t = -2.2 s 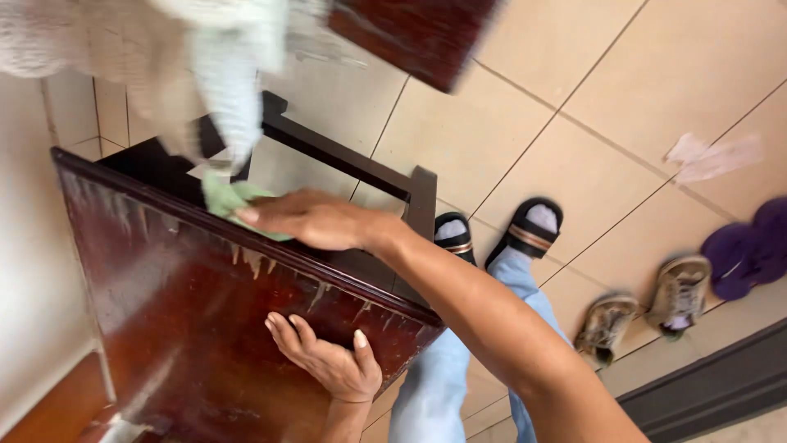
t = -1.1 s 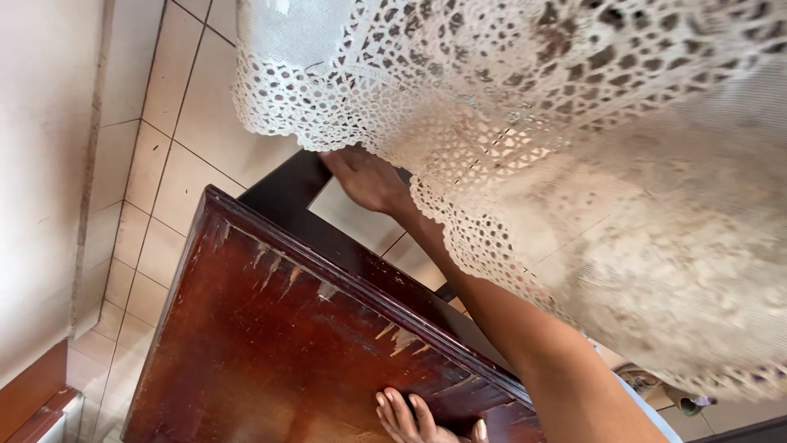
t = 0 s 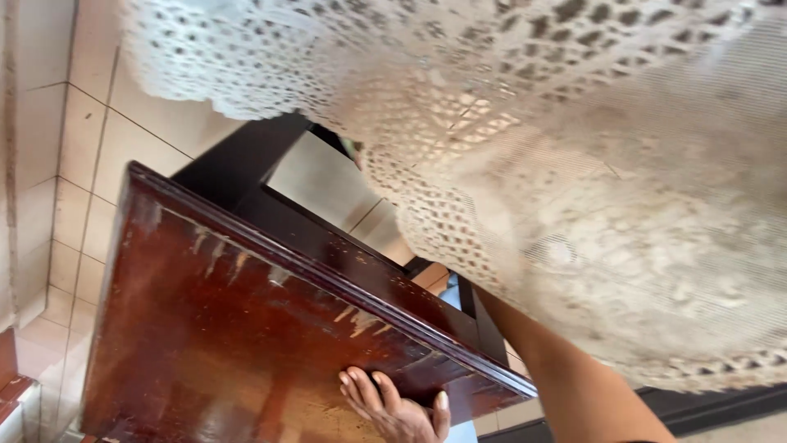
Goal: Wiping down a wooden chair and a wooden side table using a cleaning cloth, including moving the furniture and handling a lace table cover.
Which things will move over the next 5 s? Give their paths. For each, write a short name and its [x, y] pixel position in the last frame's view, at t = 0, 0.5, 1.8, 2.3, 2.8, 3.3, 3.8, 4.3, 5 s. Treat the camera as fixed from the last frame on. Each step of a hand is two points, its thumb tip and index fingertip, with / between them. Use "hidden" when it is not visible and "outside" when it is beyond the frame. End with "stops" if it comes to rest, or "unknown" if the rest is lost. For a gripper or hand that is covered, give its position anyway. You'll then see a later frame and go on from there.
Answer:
light green cleaning cloth: [349, 148] hidden [490, 250] [484, 240] [462, 243] [492, 244] [511, 279] [497, 419] outside
left hand: [436, 392]/[375, 371] [443, 394]/[379, 373] [448, 399]/[383, 382] [454, 402]/[390, 382] [454, 398]/[392, 380] [457, 402]/[396, 385] [456, 403]/[394, 389] [428, 418]/[377, 403] outside
right hand: [430, 188]/[428, 169] [464, 204]/[456, 188] [498, 263]/[490, 261] [491, 265]/[474, 247] [475, 265]/[465, 260] [500, 260]/[495, 253] [523, 305]/[495, 276] [525, 424]/[507, 416] outside

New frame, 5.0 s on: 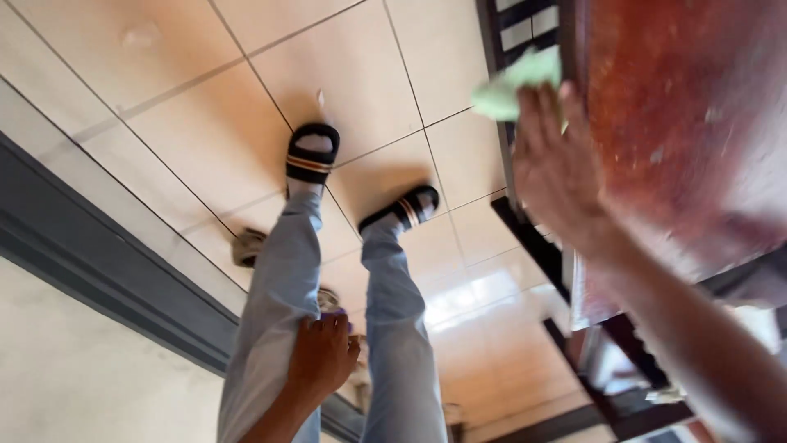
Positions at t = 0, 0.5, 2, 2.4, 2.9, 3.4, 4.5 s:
light green cleaning cloth: [516, 89] [516, 199] [531, 49] [472, 188] [325, 158] outside hidden
left hand: [355, 337]/[343, 319] [365, 302]/[352, 294] [373, 292]/[364, 292] [368, 288]/[360, 283] [333, 166]/[365, 184] outside outside
right hand: [525, 143]/[525, 106] [543, 230]/[539, 204] [559, 147]/[570, 113] [488, 219]/[510, 220] [342, 246]/[339, 220] outside outside

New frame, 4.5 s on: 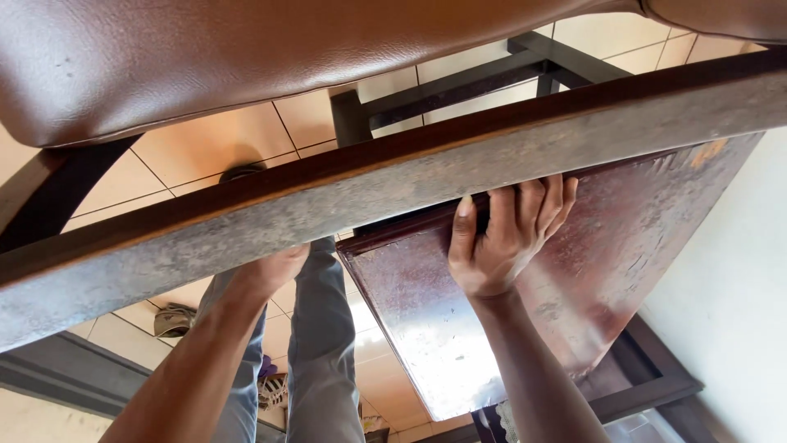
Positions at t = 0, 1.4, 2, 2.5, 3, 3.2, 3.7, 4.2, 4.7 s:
light green cleaning cloth: hidden [351, 208] [373, 240] [643, 153] [660, 89] [754, 97] [600, 66] [620, 94] [738, 142]
left hand: [308, 202]/[301, 172] [277, 208]/[285, 204] [360, 267]/[357, 259] [606, 171]/[633, 147] [639, 130]/[630, 111] outside/[716, 98] [641, 34]/[572, 44] [668, 58]/[606, 80] outside/[722, 121]
right hand: [465, 202]/[477, 169] [473, 196]/[482, 178] [502, 222]/[531, 175] [711, 261]/[727, 277] [711, 247]/[695, 245] [710, 246]/[696, 244] [709, 247]/[695, 243] [702, 246]/[696, 243] [695, 245]/[691, 243]

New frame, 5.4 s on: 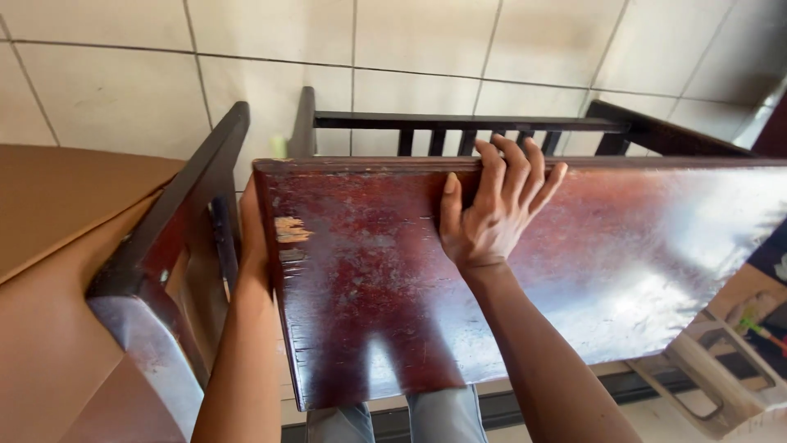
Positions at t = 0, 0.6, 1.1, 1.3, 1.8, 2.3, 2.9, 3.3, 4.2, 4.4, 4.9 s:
reddish-brown wooden side table: [510, 271] [510, 271] [510, 271] [510, 271] [526, 256] [540, 262] [531, 263] [526, 257] [493, 227] [534, 261] [534, 266]
light green cleaning cloth: [279, 148] [240, 276] [224, 268] [218, 272] [221, 282] [265, 285] [241, 288] [252, 288] [247, 278] [246, 275] [264, 286]
left hand: [261, 164]/[289, 173] [260, 304]/[256, 293] [232, 283]/[224, 306] [232, 282]/[202, 304] [234, 280]/[234, 304] [267, 266]/[276, 295] [263, 263]/[237, 301] [277, 278]/[250, 291] unknown
right hand: [454, 172]/[481, 144] [456, 170]/[491, 141] [506, 222]/[521, 162] [695, 214]/[750, 198] [752, 252]/[724, 270] [759, 246]/[725, 266] [759, 246]/[732, 276] [752, 248]/[724, 275] [753, 245]/[730, 271] [765, 246]/[738, 272] [770, 244]/[736, 268]

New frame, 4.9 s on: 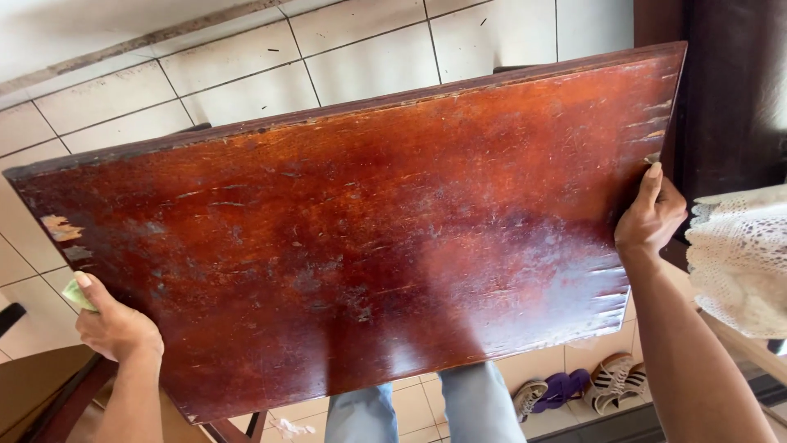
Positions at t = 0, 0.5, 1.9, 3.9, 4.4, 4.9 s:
reddish-brown wooden side table: [369, 240] [368, 238] [392, 253] [397, 279] stops
white lace table cover: [740, 258] [740, 258] [740, 258] [677, 347] outside hidden
left hand: [77, 274]/[117, 304] [88, 284]/[115, 294] [109, 278]/[91, 286] unknown
right hand: [657, 164]/[644, 205] [639, 191]/[633, 216] [642, 191]/[641, 233] [677, 425]/[656, 410] outside unknown

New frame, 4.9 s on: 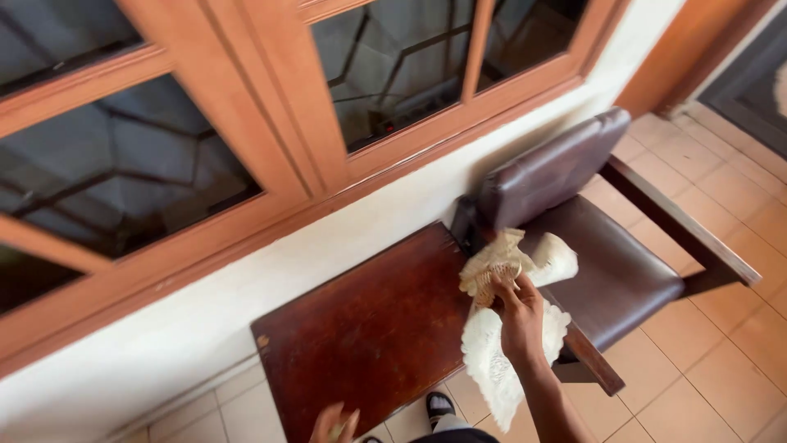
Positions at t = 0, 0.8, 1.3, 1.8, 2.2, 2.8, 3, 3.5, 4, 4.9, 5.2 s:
light green cleaning cloth: hidden [349, 421] outside outside outside outside outside outside hidden hidden hidden
white lace table cover: [510, 314] [328, 389] [231, 389] [251, 418] [222, 420] [235, 409] [217, 419] outside outside [381, 349] [343, 289]
left hand: [363, 403]/[347, 393] [303, 385]/[325, 369] outside/[237, 414] outside/[165, 441] outside outside/[236, 433] outside outside outside [207, 410]/[208, 404] [199, 344]/[199, 344]
right hand: [496, 276]/[490, 265] [386, 439]/[380, 381] [404, 358]/[406, 354] [365, 372]/[357, 353] [364, 390]/[360, 377] [319, 440]/[326, 414] [331, 407]/[335, 402] outside outside [496, 297]/[499, 289] [457, 231]/[460, 228]

